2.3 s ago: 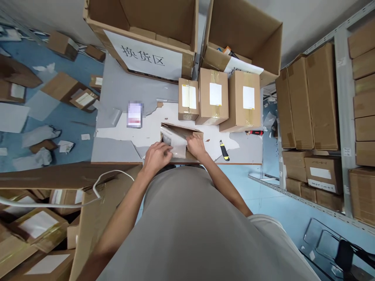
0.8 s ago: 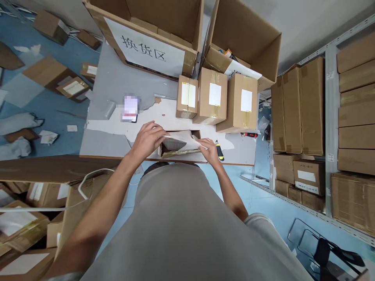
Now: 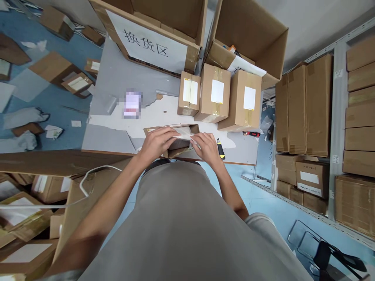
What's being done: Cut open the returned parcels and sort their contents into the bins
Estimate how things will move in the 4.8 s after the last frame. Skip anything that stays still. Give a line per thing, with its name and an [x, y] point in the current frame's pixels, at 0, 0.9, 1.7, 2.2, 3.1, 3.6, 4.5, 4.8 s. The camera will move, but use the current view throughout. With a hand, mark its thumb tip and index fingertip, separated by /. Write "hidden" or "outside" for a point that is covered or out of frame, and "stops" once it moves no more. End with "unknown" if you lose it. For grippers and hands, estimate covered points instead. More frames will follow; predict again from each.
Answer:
opened flat cardboard box: [175, 142] [176, 144] [165, 133] stops
white book with blue and yellow cover art: [183, 138] [186, 138] [182, 136] [183, 136] [198, 87] [183, 94] [176, 100] [186, 96]
clear plastic wrapping: [182, 137] [186, 144] [185, 142] [184, 142] [166, 119] hidden hidden hidden
left hand: [179, 136]/[182, 137] [179, 138]/[183, 136] [174, 135]/[176, 135] [174, 134]/[176, 130] [157, 100]/[166, 98] [174, 110]/[171, 105] [131, 112]/[146, 106] [165, 144]/[170, 118]
right hand: [189, 141]/[187, 137] [195, 142]/[190, 141] [193, 138]/[192, 141] [194, 136]/[194, 138] [221, 124]/[223, 121] [181, 134]/[196, 111] [172, 121]/[183, 108] [149, 117]/[158, 113]

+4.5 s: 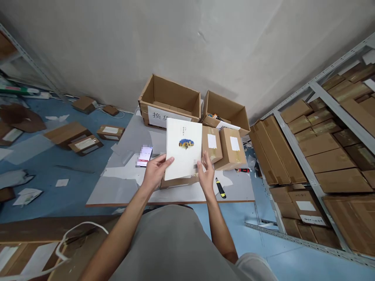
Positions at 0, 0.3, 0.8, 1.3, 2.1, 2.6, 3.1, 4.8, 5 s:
opened flat cardboard box: [178, 181] [178, 181] [178, 181] [178, 181] [178, 181] [177, 181] [178, 176] outside outside
white book with blue and yellow cover art: [183, 149] [192, 146] [190, 153] [208, 148] [215, 117] stops
clear plastic wrapping: hidden hidden hidden hidden [182, 156] [181, 172] [176, 172] outside outside
left hand: [176, 157]/[176, 154] [195, 176]/[194, 160] [179, 156]/[178, 153] [217, 153]/[213, 140] [167, 158]/[169, 154] [174, 180]/[180, 179] [173, 178]/[175, 174] outside outside
right hand: [196, 161]/[198, 153] [184, 160]/[185, 157] [208, 151]/[202, 152] [234, 148]/[233, 143] [192, 162]/[191, 154] [184, 180]/[181, 180] [179, 175]/[178, 175] outside outside

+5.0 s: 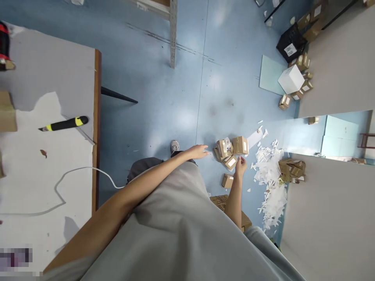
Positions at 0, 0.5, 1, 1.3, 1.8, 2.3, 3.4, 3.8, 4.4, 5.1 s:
large taped cardboard parcel: outside outside outside outside outside outside outside [33, 211] [34, 204] [40, 194]
left hand: [208, 154]/[209, 150] [125, 142]/[132, 140] outside outside outside outside outside [64, 241]/[65, 235] [43, 246]/[55, 236] [93, 219]/[87, 217]
right hand: [240, 154]/[238, 156] [142, 123]/[145, 122] outside outside unknown

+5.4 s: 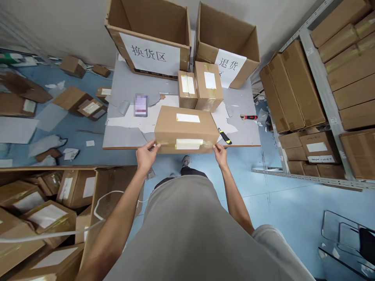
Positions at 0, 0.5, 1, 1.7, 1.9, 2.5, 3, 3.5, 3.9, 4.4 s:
large taped cardboard parcel: [187, 130] [185, 131] [185, 130] [193, 126] [196, 126] [173, 121] [181, 125] stops
medium taped cardboard parcel: [209, 85] [209, 85] [209, 85] [209, 85] [209, 85] [209, 85] [209, 85] [206, 85] [208, 84] [222, 83]
small taped cardboard parcel: [187, 88] [187, 88] [187, 88] [187, 88] [187, 88] [187, 88] [187, 88] [185, 88] [187, 88] [202, 85]
left hand: [159, 145]/[156, 140] [151, 137]/[153, 132] [158, 144]/[159, 141] [177, 133]/[176, 129] [189, 134]/[186, 128] [141, 125]/[142, 128] [159, 126]/[156, 129] [182, 93]/[172, 89] [188, 97]/[183, 95] [193, 97]/[187, 92]
right hand: [213, 144]/[211, 145] [217, 133]/[214, 132] [207, 142]/[206, 141] [219, 134]/[215, 134] [221, 134]/[217, 134] [187, 129]/[188, 119] [203, 125]/[205, 126] [215, 92]/[221, 96] [215, 92]/[216, 92] [220, 116]/[224, 114]

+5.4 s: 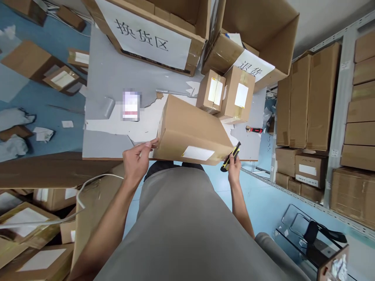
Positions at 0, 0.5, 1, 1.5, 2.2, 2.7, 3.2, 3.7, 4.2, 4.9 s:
large taped cardboard parcel: [193, 133] [190, 136] [187, 139] [185, 139] [185, 138] [188, 139] [182, 140] [178, 140] [169, 138] [207, 143]
yellow and black utility knife: [231, 157] [237, 134] [178, 142] [176, 142] [171, 140] [226, 143] [228, 145] [229, 145] [231, 145] [234, 146]
left hand: [150, 142]/[157, 140] [157, 138]/[155, 135] [161, 142]/[162, 135] [161, 144]/[162, 137] [161, 142]/[162, 136] [161, 141]/[159, 135] [160, 137]/[154, 136] [157, 132]/[150, 132] [139, 130]/[135, 131] [179, 125]/[179, 121]
right hand: [230, 153]/[228, 155] [232, 135]/[230, 134] [177, 144]/[172, 137] [176, 145]/[171, 138] [175, 142]/[171, 138] [234, 145]/[226, 145] [237, 146]/[228, 145] [229, 144]/[223, 144] unknown

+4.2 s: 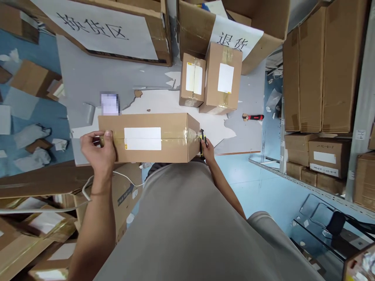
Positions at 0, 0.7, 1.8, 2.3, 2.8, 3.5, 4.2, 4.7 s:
large taped cardboard parcel: [149, 138] [185, 141] [176, 138] [179, 141] [182, 140] [176, 135] [181, 132] [178, 133]
yellow and black utility knife: [218, 140] [217, 141] [154, 156] [155, 159] [154, 167] [224, 143] [220, 142] [219, 141]
left hand: [109, 134]/[104, 137] [149, 124]/[152, 119] [152, 126]/[156, 122] [153, 129]/[155, 124] [151, 124]/[151, 122] [163, 127]/[143, 109] [208, 139]/[214, 121] [210, 139]/[215, 122]

